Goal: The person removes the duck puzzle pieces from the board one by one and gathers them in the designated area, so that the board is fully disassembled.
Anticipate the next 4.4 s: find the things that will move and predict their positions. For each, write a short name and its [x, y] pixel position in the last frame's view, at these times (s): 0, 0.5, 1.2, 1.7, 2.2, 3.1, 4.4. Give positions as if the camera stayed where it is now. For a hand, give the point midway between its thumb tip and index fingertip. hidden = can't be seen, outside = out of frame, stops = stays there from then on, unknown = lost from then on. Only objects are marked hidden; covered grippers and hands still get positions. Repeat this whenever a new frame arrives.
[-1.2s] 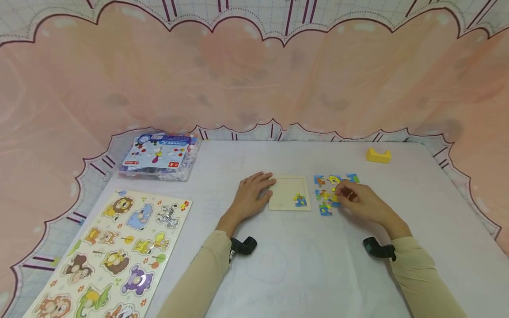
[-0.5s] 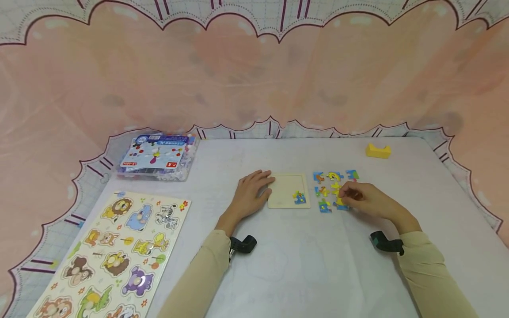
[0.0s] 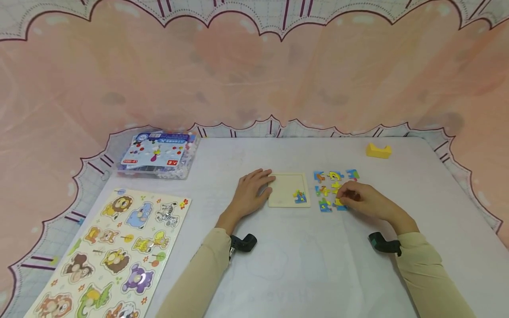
blue and yellow corner puzzle piece: [300, 197] [300, 197] [300, 197] [300, 197] [301, 194] [303, 191] [329, 191]
right hand: [334, 200] [334, 201] [318, 191] [295, 193] [292, 196] [297, 192] [320, 193]

